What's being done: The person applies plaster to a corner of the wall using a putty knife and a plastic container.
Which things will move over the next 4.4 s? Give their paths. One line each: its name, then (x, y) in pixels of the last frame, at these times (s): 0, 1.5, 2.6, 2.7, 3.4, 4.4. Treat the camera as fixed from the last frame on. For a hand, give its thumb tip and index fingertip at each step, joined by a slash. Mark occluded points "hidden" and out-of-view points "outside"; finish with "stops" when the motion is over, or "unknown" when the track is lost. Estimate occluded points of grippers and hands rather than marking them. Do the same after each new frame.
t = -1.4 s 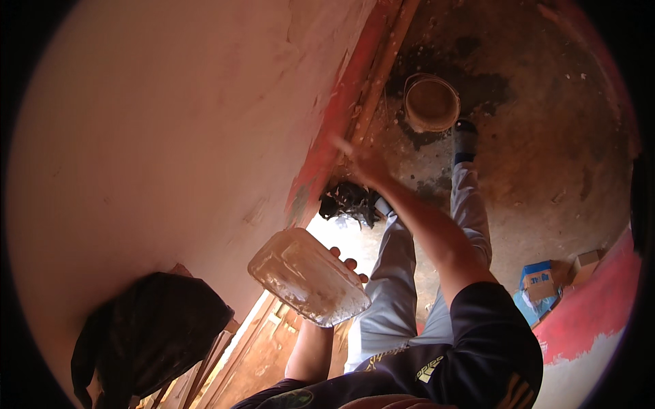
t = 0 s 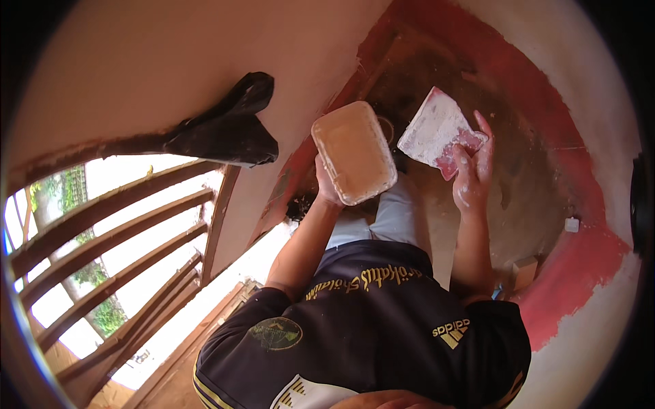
rectangular plastic plaster container: (354, 152) (340, 173) (293, 230) (294, 229) (299, 220) (304, 211)
red plaster-covered putty knife: (438, 133) (421, 137) (320, 155) (337, 133) (341, 101) (337, 110)
left hand: (327, 144)/(352, 130) (306, 163)/(340, 149) (280, 228)/(297, 218) (280, 228)/(298, 218) (288, 219)/(310, 208) (291, 212)/(316, 197)
right hand: (459, 149)/(476, 115) (441, 143)/(439, 121) (324, 144)/(325, 133) (330, 138)/(332, 129) (340, 116)/(340, 105) (334, 121)/(333, 108)

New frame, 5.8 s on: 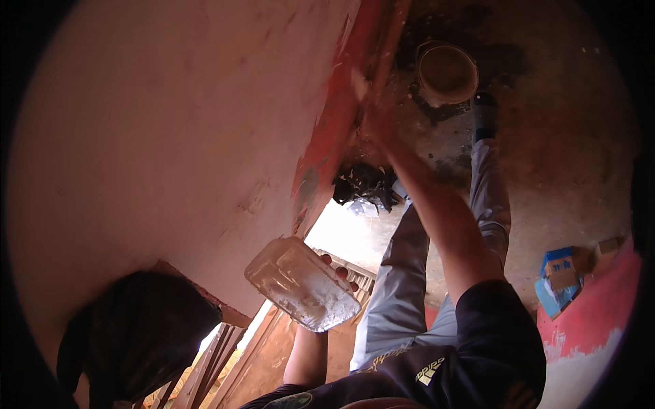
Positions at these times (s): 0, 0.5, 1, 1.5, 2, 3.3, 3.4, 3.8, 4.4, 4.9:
rectangular plastic plaster container: (302, 283) (307, 278) (302, 285) (303, 283) (315, 272) (300, 286) (299, 287) (311, 278) (308, 289) (308, 287)
red plaster-covered putty knife: (360, 86) (342, 143) (320, 165) (334, 58) outside (318, 140) (324, 160) (341, 81) outside (344, 98)
left hand: (295, 291)/(316, 260) (290, 285)/(314, 253) (286, 289)/(320, 252) (291, 289)/(318, 257) (286, 289)/(320, 256) (282, 289)/(316, 260) (281, 284)/(320, 254) (286, 286)/(327, 254) (289, 285)/(333, 261) (291, 282)/(329, 258)
right hand: (367, 95)/(360, 77) (345, 147)/(334, 127) (328, 155)/(327, 135) (326, 75)/(325, 60) (358, 18)/(353, 7) (317, 145)/(309, 133) (333, 145)/(329, 128) outside outside (355, 111)/(356, 105)

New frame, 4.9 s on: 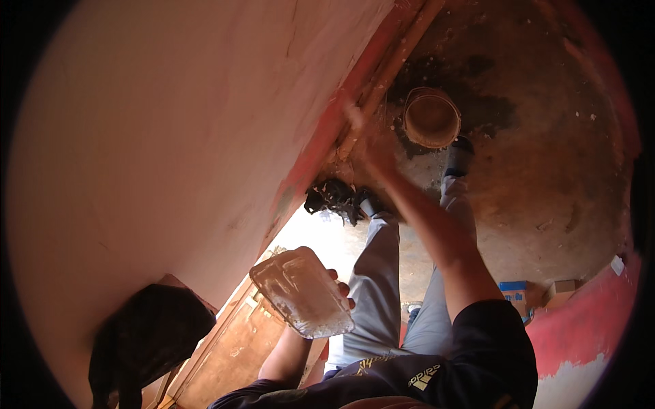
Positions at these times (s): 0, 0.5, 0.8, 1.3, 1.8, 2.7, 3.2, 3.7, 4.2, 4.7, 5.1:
red plaster-covered putty knife: (354, 116) (312, 180) (385, 85) (380, 84) (378, 102) (380, 98) (381, 96) (332, 148) (341, 134) (325, 157) (447, 12)
left hand: (285, 285)/(326, 267) (280, 296)/(312, 277) (289, 289)/(316, 276) (276, 295)/(312, 275) (285, 296)/(305, 274) (295, 292)/(319, 275) (293, 295)/(314, 280) (277, 294)/(316, 269) (292, 294)/(316, 277) (283, 294)/(320, 269) (289, 293)/(320, 264)
right hand: (362, 130)/(363, 124) (319, 178)/(310, 163) (376, 111)/(370, 103) (365, 121)/(370, 111) (379, 117)/(379, 104) (411, 41)/(410, 32) (382, 110)/(378, 97) (345, 158)/(337, 141) (349, 136)/(342, 118) (325, 165)/(319, 149) (436, 42)/(443, 31)

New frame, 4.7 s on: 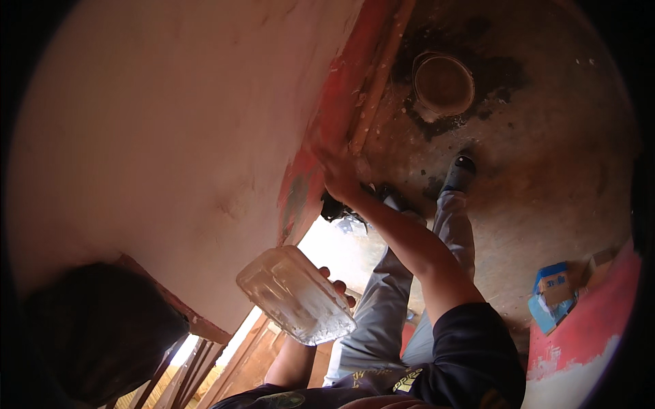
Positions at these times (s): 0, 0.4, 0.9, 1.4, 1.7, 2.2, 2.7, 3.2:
rectangular plastic plaster container: (296, 294) (295, 294) (296, 294) (298, 297) (308, 277) (304, 280) (343, 229) (331, 242)
red plaster-covered putty knife: (321, 154) outside (368, 153) (322, 200) (398, 179) (453, 290) (378, 313) (322, 300)
left hand: (280, 298)/(318, 267) (285, 297)/(316, 262) (283, 300)/(318, 261) (275, 293)/(320, 269) (291, 276)/(327, 255) (264, 282)/(300, 260) (312, 225)/(340, 207) (294, 238)/(311, 207)
right hand: (323, 163)/(314, 147) (404, 11)/outside (369, 135)/(361, 122) (324, 207)/(315, 198) (409, 182)/(410, 177) (493, 312)/(505, 284) (390, 342)/(401, 305) (317, 321)/(300, 273)

